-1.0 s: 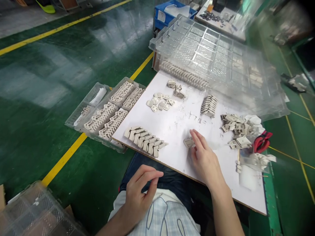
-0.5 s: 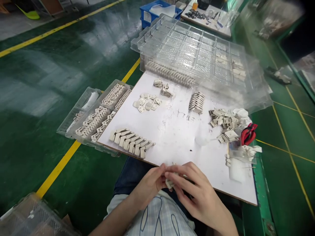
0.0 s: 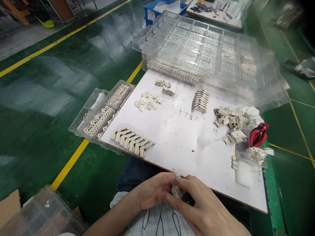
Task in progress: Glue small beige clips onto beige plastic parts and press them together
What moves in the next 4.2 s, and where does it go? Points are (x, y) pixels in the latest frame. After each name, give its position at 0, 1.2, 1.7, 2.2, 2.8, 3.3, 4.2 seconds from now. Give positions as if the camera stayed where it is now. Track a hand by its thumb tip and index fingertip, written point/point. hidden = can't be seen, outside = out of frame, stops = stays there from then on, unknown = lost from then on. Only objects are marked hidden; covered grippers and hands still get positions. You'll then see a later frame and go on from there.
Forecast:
beige plastic part with round knob: (177, 190) (177, 163) (179, 165) (179, 165) (181, 162) (178, 156) (177, 155)
translucent white glue bottle: (204, 140) (204, 140) (204, 140) (204, 140) (227, 150) (228, 153) (220, 155)
left hand: (178, 177)/(183, 185) (177, 162)/(185, 161) (180, 164)/(185, 160) (178, 160)/(183, 156) (182, 157)/(182, 155) (177, 152)/(180, 154) (176, 151)/(178, 155)

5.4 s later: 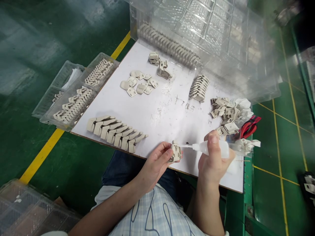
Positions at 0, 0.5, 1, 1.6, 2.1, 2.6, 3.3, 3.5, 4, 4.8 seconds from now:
beige plastic part with round knob: (175, 153) (175, 153) (175, 152) (176, 152) (175, 152) (176, 154) (162, 183) (153, 185) (177, 203) (181, 164)
translucent white glue bottle: (214, 148) (218, 152) (214, 152) (212, 155) (216, 155) (201, 122) (188, 117) stops
flat rounded beige cover plate: hidden hidden hidden hidden hidden hidden (137, 88) (138, 85) (189, 184) (191, 159)
left hand: (174, 147)/(174, 150) (174, 147)/(175, 150) (175, 147)/(176, 150) (174, 148)/(175, 149) (173, 147)/(175, 149) (174, 147)/(175, 151) (154, 198)/(173, 171) (145, 198)/(166, 172) (173, 210)/(185, 198) (177, 155)/(187, 156)
right hand: (212, 135)/(208, 154) (216, 138)/(212, 157) (211, 139)/(209, 157) (207, 142)/(207, 160) (213, 143)/(212, 162) (201, 122)/(195, 124) (137, 93)/(135, 87) (139, 87)/(136, 88) (187, 175)/(177, 179) (285, 153)/(275, 157)

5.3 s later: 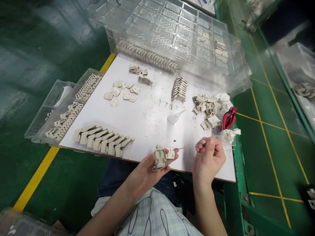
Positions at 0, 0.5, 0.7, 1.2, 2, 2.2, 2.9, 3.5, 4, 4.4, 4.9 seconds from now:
beige plastic part with round knob: (159, 158) (159, 159) (159, 158) (160, 159) (162, 178) (164, 181) (161, 154) (161, 154) (163, 155) (165, 157) (165, 157)
flat rounded beige cover plate: (170, 153) (170, 154) (169, 154) (171, 153) (172, 161) (173, 163) (169, 155) (166, 155) stops
thin metal needle: (190, 147) (186, 150) (186, 152) (255, 145) hidden hidden hidden hidden hidden hidden hidden
left hand: (155, 150)/(168, 151) (155, 151)/(167, 152) (155, 151)/(168, 152) (154, 151)/(166, 151) (155, 178)/(171, 176) (159, 181)/(174, 175) (163, 156)/(160, 149) (164, 157)/(162, 151) (163, 156)/(161, 153) (161, 158)/(164, 160) (163, 157)/(163, 162)
right hand: (210, 138)/(204, 145) (205, 140)/(199, 147) (208, 142)/(203, 149) (289, 152)/(276, 155) (179, 156)/(169, 161) (181, 159)/(169, 162) (168, 161)/(170, 150) (164, 161)/(166, 150) (163, 161)/(167, 152) (167, 160)/(164, 156) (167, 159)/(166, 161)

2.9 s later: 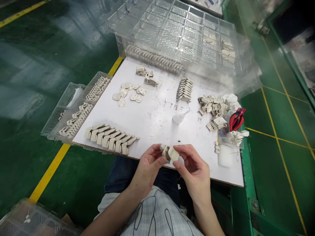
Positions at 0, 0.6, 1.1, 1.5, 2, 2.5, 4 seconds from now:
flat rounded beige cover plate: (173, 154) (170, 153) (170, 153) (170, 155) (170, 155) (168, 147) (169, 147)
left hand: (168, 155)/(165, 148) (169, 155)/(166, 150) (168, 155)/(166, 152) (166, 156)/(169, 159) (168, 155)/(168, 161) (166, 148)/(165, 154) (168, 148)/(167, 152)
right hand: (173, 160)/(175, 149) (169, 159)/(171, 149) (168, 160)/(172, 150) (171, 159)/(169, 155) (172, 158)/(171, 160) (170, 150)/(169, 152) (171, 149)/(170, 150)

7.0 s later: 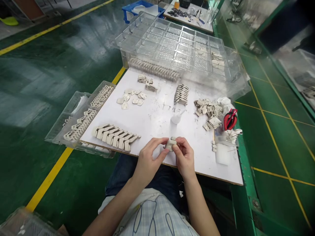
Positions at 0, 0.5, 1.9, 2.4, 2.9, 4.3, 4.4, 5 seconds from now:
beige plastic part with round knob: (171, 144) (168, 142) (166, 142) (169, 145) (166, 146) (165, 146) (165, 145) (162, 144)
flat rounded beige cover plate: (172, 142) (168, 142) (166, 142) (169, 144) (167, 145) (165, 144) (165, 144) (162, 143)
crumpled white tissue: (232, 135) (232, 135) (232, 135) (232, 135) hidden (182, 146) (179, 143) (184, 149)
left hand: (166, 146)/(168, 140) (166, 144)/(164, 145) (164, 143)/(163, 144) (170, 142)/(166, 143) (170, 146)/(166, 146) (169, 146)/(163, 145) (169, 147)/(164, 145) (168, 143)/(160, 143)
right hand: (173, 145)/(171, 144) (169, 144)/(168, 146) (167, 144)/(167, 146) (249, 133)/(247, 133) unknown

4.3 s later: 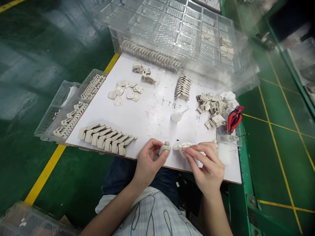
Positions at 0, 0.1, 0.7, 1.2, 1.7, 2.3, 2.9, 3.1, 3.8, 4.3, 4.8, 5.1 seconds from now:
beige plastic part with round knob: (165, 149) (165, 149) (162, 148) (165, 147) (165, 152) (145, 145) (149, 145) (151, 145) (154, 153) (151, 144) (148, 144) (148, 144)
translucent white glue bottle: (177, 117) (177, 117) (177, 117) (177, 117) (177, 117) (177, 117) (177, 117) (177, 117) (177, 120) (215, 119) (200, 131) (198, 129)
flat rounded beige cover plate: (165, 148) (165, 148) (162, 147) (165, 145) (163, 148) (145, 143) (150, 143) (152, 143) (154, 151) (150, 139) (147, 140) (148, 140)
crumpled white tissue: (184, 149) (180, 147) (184, 150) (262, 135) (235, 130) stops
small beige slotted clip: hidden hidden hidden hidden hidden hidden (201, 107) (202, 108) (164, 144) (163, 138) (159, 139) (159, 139)
left hand: (169, 150)/(163, 148) (170, 151)/(164, 149) (168, 148)/(160, 146) (167, 145)/(159, 144) (169, 148)/(160, 146) (142, 148)/(156, 142) (146, 143)/(157, 139) (147, 143)/(159, 139) (150, 151)/(164, 149) (144, 137)/(156, 137) (140, 136)/(156, 140) (141, 137)/(156, 141)
right hand: (187, 151)/(181, 147) (181, 152)/(174, 148) (187, 151)/(186, 146) (261, 139)/(272, 140) (248, 157)/(243, 149) (209, 131)/(203, 131) (199, 104)/(202, 108) (205, 102)/(206, 106) (178, 123)/(182, 120) (221, 117)/(210, 125) (186, 118)/(197, 139) (184, 116)/(190, 136)

